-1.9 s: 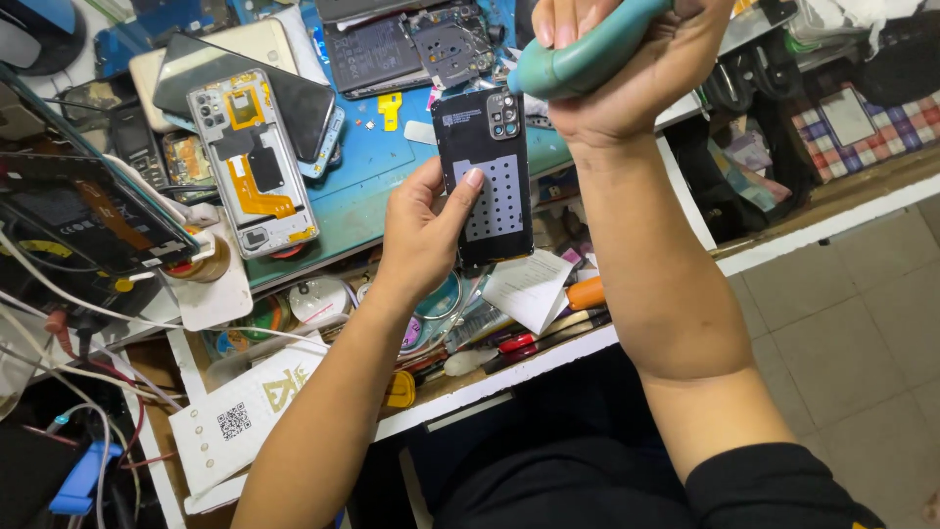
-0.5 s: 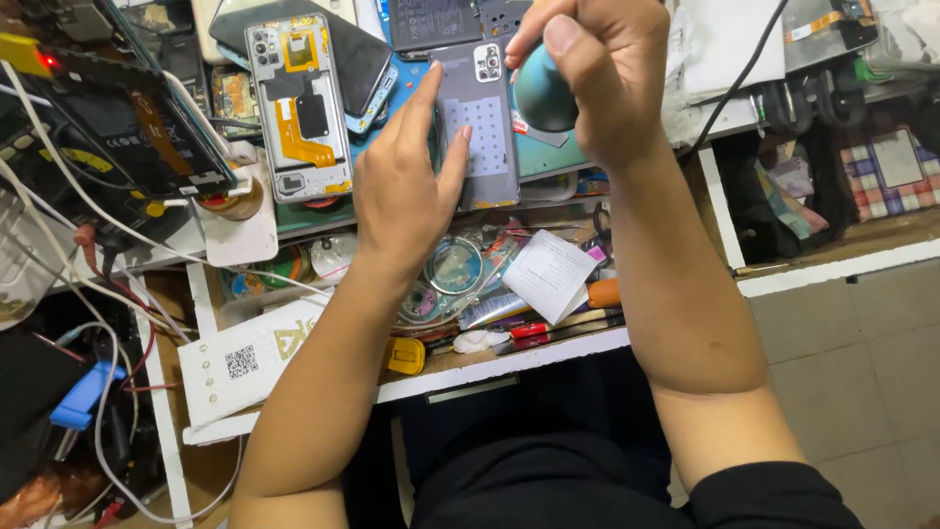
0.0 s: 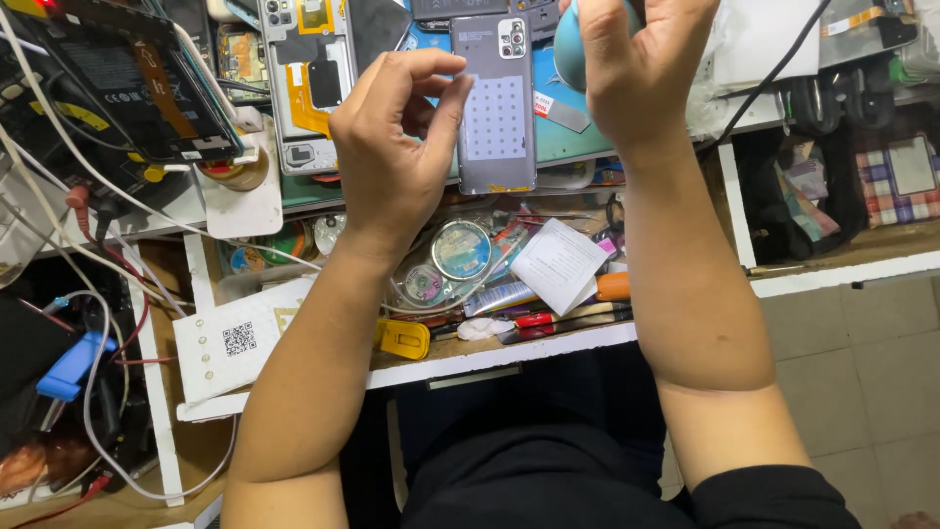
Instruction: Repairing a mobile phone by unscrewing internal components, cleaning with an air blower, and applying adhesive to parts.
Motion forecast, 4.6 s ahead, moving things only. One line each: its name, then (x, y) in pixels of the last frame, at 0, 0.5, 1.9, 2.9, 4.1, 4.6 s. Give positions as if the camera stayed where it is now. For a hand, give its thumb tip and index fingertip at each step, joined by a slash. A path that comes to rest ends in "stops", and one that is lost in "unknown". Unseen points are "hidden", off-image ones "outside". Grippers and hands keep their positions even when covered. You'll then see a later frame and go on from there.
flat white box with QR code: (247, 338) (247, 338) (247, 338) (234, 294) (252, 336) (252, 336)
left hand: (464, 80)/(460, 74) (551, 147)/(496, 175) (409, 187)/(383, 200) (222, 320)/(236, 286) (482, 101)/(452, 46) (462, 92)/(437, 52)

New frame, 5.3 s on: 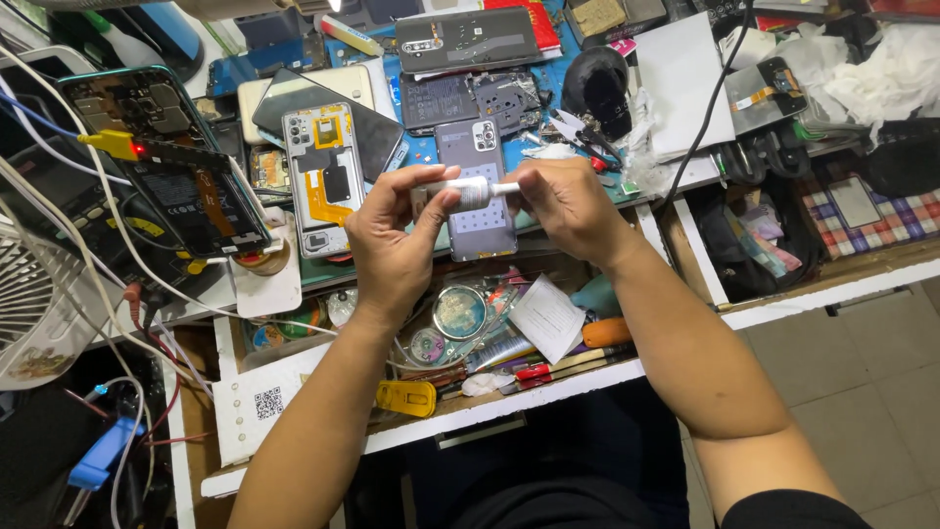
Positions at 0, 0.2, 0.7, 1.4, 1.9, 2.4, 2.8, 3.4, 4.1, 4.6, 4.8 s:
white glue tube: (452, 194) (451, 195) (450, 193) (430, 185) (533, 162) (604, 115) (604, 100) (609, 103) (533, 195) (508, 212) (507, 211)
small white tube cap: (507, 188) (501, 191) (509, 187) (532, 202) (545, 210) stops
open silver phone with orange flex cable: (326, 179) (326, 179) (326, 179) (326, 179) (326, 179) (334, 169) (346, 157) (430, 188) (423, 172) (416, 161) (418, 160)
left hand: (455, 191)/(442, 169) (454, 189)/(440, 167) (452, 186)/(439, 166) (444, 184)/(425, 164) (439, 178)/(361, 117) (397, 192)/(296, 107) (380, 203)/(292, 100) (402, 172)/(384, 156) (409, 166)/(413, 148) (400, 169)/(405, 136) (404, 169)/(408, 135)
right hand: (521, 173)/(502, 208) (498, 186)/(501, 195) (497, 196)/(491, 168) (505, 210)/(511, 164) (520, 177)/(540, 152) (588, 115)/(584, 92) (661, 88)/(589, 66) (634, 93)/(593, 74) (529, 193)/(510, 186) (496, 204)/(481, 201) (496, 203)/(482, 203)

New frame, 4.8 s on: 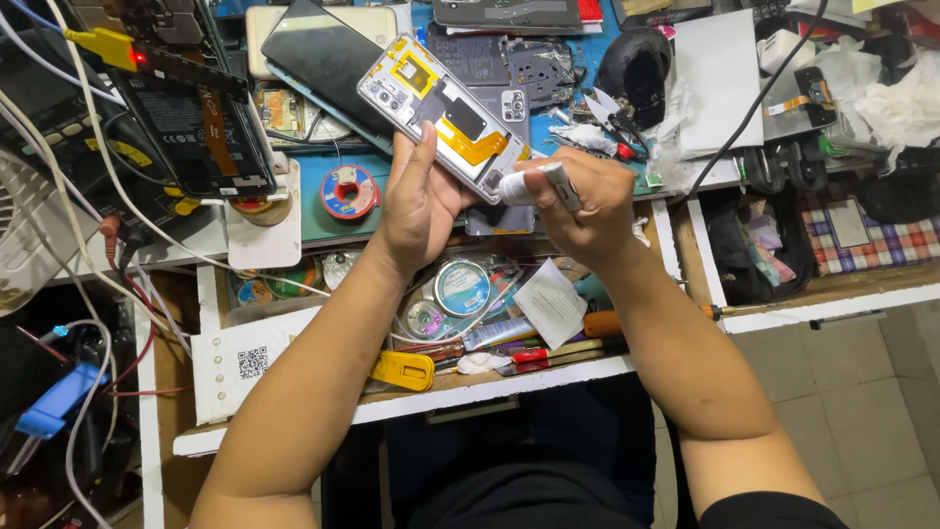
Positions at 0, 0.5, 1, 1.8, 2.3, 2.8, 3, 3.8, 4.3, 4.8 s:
white glue tube: (539, 185) (528, 186) (529, 185) (551, 167) (566, 152) (582, 142) (585, 140) (580, 146) stops
open silver phone with orange flex cable: (445, 119) (446, 119) (443, 119) (436, 118) (439, 119) (441, 120) (442, 120) (450, 124) (458, 132) (469, 138)
left hand: (429, 126)/(436, 91) (428, 126)/(435, 91) (426, 126)/(429, 90) (418, 125)/(417, 89) (420, 123)/(423, 91) (420, 124)/(423, 91) (420, 124)/(423, 89) (427, 126)/(428, 91) (432, 130)/(440, 95) (439, 131)/(457, 101)
right hand: (531, 174)/(512, 173) (517, 171)/(501, 176) (515, 171)/(504, 178) (543, 143)/(546, 174) (567, 129)/(567, 164) (586, 117)/(578, 149) (590, 116)/(579, 147) (588, 122)/(575, 149) stops

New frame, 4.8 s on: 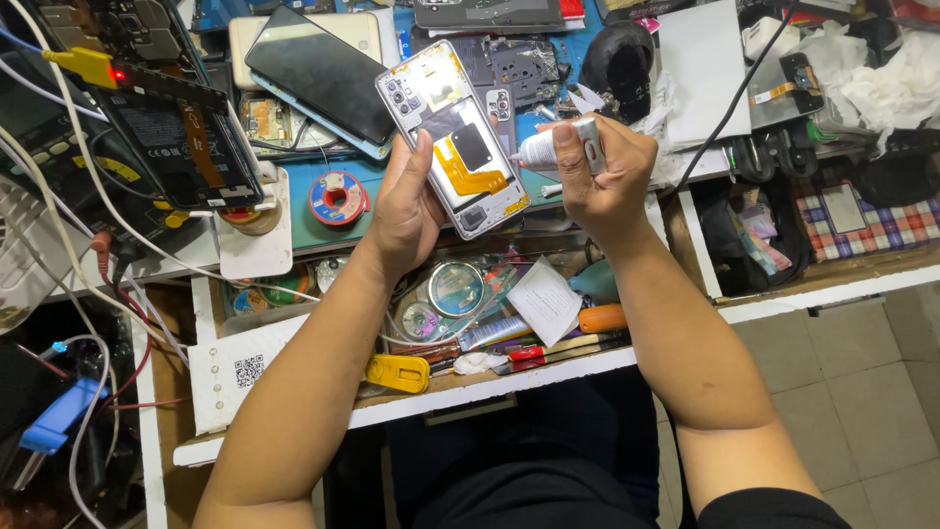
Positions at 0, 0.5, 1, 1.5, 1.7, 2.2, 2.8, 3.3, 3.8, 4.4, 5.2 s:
white glue tube: (561, 147) (560, 148) (564, 146) (572, 140) (577, 137) (591, 128) (602, 122) (598, 125) (593, 127) (584, 129) (579, 131)
open silver phone with orange flex cable: (452, 140) (462, 149) (471, 160) (477, 174) (481, 178) (487, 187) (491, 194) (495, 199) (498, 203) (505, 210) (510, 212)
left hand: (423, 133)/(441, 102) (427, 134)/(455, 110) (441, 139)/(467, 117) (452, 151)/(485, 132) (461, 161)/(498, 137) (466, 166)/(495, 138) (473, 174)/(500, 143) (478, 179)/(506, 146) (489, 185)/(511, 150) (503, 196)/(520, 165) (507, 199)/(522, 184)
right hand: (565, 124)/(553, 149) (566, 124)/(554, 147) (571, 123)/(556, 146) (583, 119)/(568, 144) (588, 117)/(571, 142) (601, 111)/(578, 116) (615, 106)/(590, 107) (609, 109)/(587, 108) (605, 110)/(581, 115) (598, 113)/(572, 120) (593, 115)/(567, 120)

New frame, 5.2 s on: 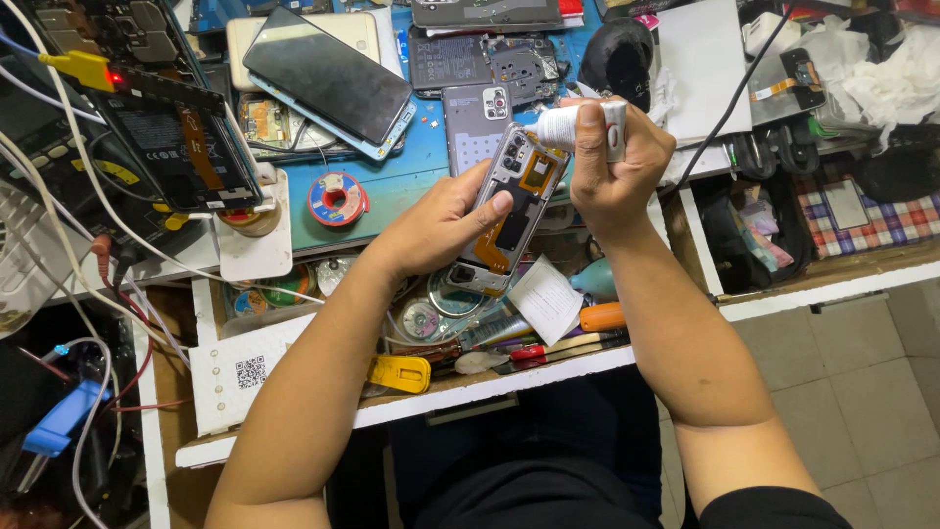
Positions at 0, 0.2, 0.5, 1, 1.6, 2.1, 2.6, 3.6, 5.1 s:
white glue tube: (579, 128) (578, 128) (575, 130) (564, 137) (555, 146) (546, 154) (542, 160) (536, 168) (516, 190)
left hand: (507, 197)/(522, 182) (498, 191)/(510, 198) (492, 186)/(512, 199) (491, 170)/(524, 157) (485, 164)/(519, 152) (482, 162)/(517, 150) (481, 159)/(524, 159) (474, 156)/(522, 153) (463, 147)/(521, 160)
right hand: (593, 111)/(566, 116) (590, 111)/(564, 115) (587, 112)/(562, 115) (570, 117)/(555, 128) (560, 122)/(545, 143) (547, 130)/(536, 152) (538, 135)/(527, 154) (531, 146)/(521, 164) (503, 173)/(495, 184)

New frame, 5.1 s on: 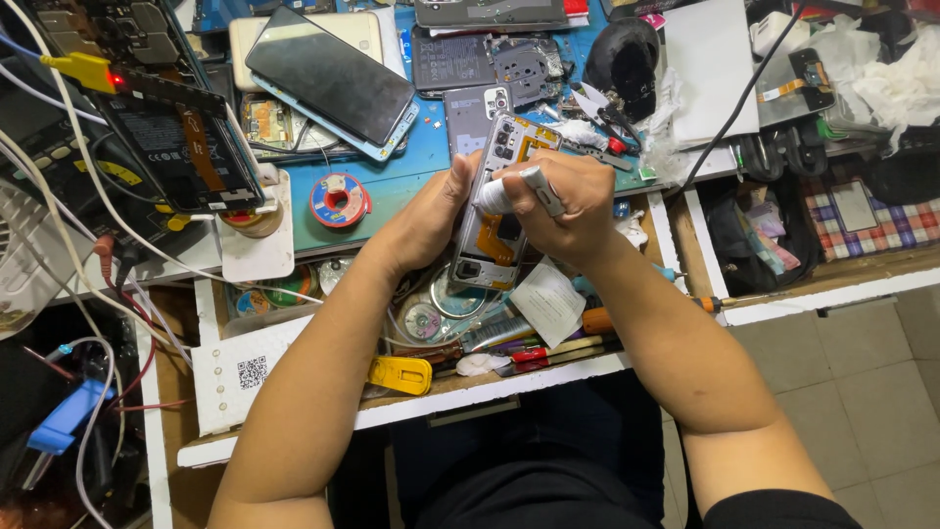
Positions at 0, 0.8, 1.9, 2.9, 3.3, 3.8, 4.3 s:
white glue tube: (517, 191) (510, 204) (502, 214) (491, 236) (490, 241) (519, 221) (494, 236)
open silver phone with orange flex cable: (505, 203) (504, 199) (503, 193) (501, 189) (501, 189) (492, 184) (492, 184)
left hand: (464, 147)/(523, 160) (463, 143)/(525, 154) (456, 143)/(515, 167) (447, 133)/(518, 160) (442, 131)/(517, 159) (421, 127)/(506, 132) (425, 118)/(510, 129)
right hand: (503, 173)/(496, 185) (494, 188)/(490, 203) (482, 201)/(498, 226) (471, 227)/(477, 241) (467, 234)/(475, 246) (503, 210)/(488, 225) (475, 224)/(469, 232)

